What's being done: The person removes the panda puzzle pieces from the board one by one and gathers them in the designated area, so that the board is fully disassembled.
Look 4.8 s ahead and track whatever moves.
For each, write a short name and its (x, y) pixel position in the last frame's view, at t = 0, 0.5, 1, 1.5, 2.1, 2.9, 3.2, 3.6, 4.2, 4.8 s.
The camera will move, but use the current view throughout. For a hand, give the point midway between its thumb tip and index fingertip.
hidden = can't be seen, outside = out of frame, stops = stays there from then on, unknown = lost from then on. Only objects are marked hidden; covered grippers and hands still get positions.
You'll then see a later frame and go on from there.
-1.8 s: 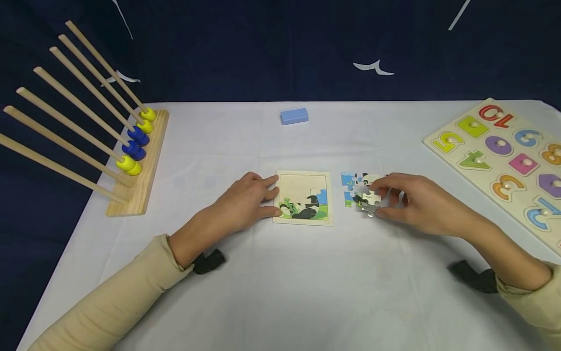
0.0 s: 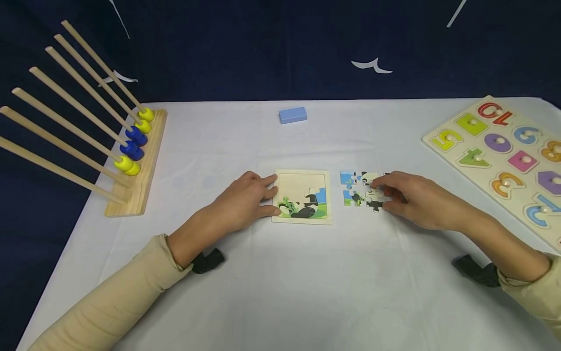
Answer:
panda puzzle piece with black arm and blue sky: (317, 196) (317, 196) (317, 196) (317, 198) (317, 197) (317, 196) (316, 196) (317, 195) (329, 192) (361, 194)
right hand: (383, 199) (371, 188) (323, 198) (317, 201) (319, 201) (322, 197) (322, 196) (323, 194) (333, 195) (364, 199)

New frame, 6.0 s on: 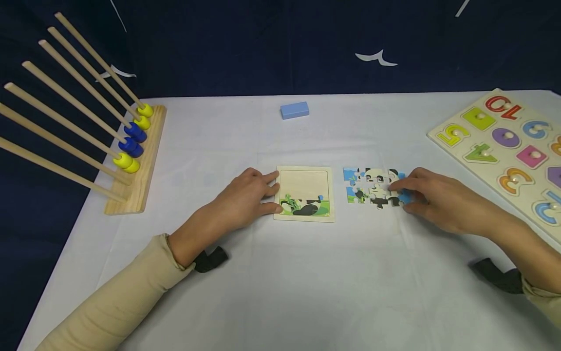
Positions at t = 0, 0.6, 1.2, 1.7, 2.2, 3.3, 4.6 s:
right hand: (403, 201) (406, 201) (406, 200) (396, 200) (339, 200) (296, 207) (294, 201)

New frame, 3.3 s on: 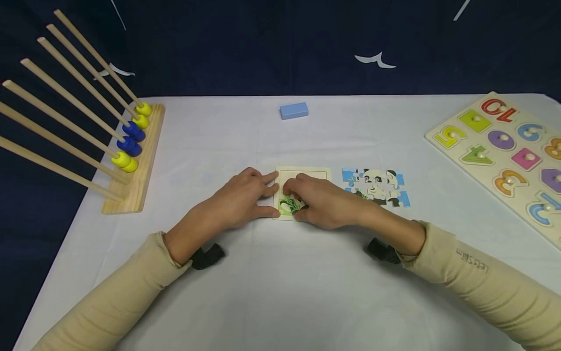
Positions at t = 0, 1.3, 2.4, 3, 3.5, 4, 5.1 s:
panda puzzle corner piece with bamboo leaves: (288, 206) (288, 203) (318, 206) (351, 217) (354, 221) stops
right hand: (295, 207) (294, 201) (328, 207) (359, 217) (362, 222) stops

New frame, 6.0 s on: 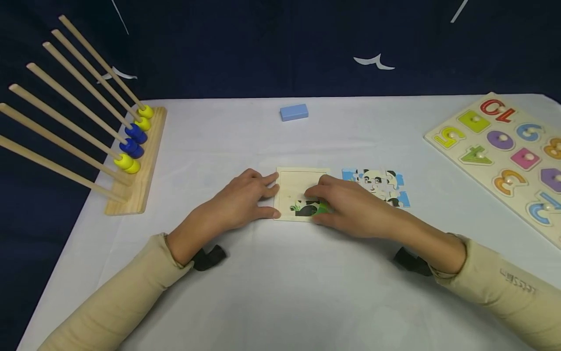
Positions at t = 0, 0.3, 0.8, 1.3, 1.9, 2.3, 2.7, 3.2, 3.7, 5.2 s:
panda puzzle piece with black leg: (304, 210) (304, 208) (304, 209) (304, 209) (301, 209) (301, 209) (312, 205) (327, 209) (358, 217) (381, 222)
right hand: (316, 210) (314, 212) (316, 213) (317, 212) (315, 210) (315, 206) (328, 203) (344, 211) (372, 215) (391, 224)

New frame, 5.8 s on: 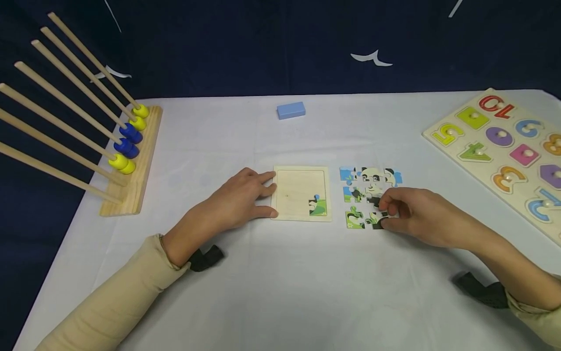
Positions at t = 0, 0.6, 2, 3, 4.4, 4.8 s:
panda puzzle corner piece with paw and grass: (317, 207) (317, 207) (317, 206) (316, 207) (334, 208) (356, 208)
right hand: (388, 221) (372, 217) (324, 206) (327, 205) (341, 202) (362, 202)

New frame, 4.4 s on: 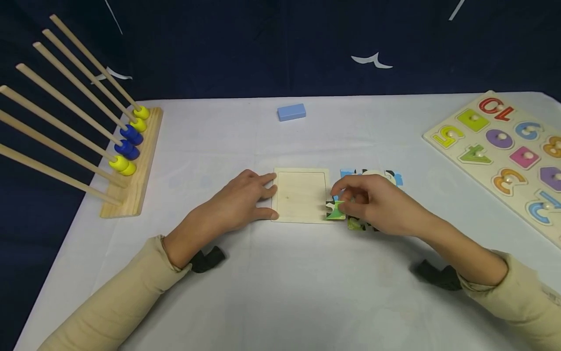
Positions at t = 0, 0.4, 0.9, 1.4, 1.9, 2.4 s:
panda puzzle corner piece with paw and grass: (335, 210) (357, 210) (393, 219) (408, 224) stops
right hand: (342, 204) (363, 204) (398, 212) (412, 217) (414, 219) (410, 222)

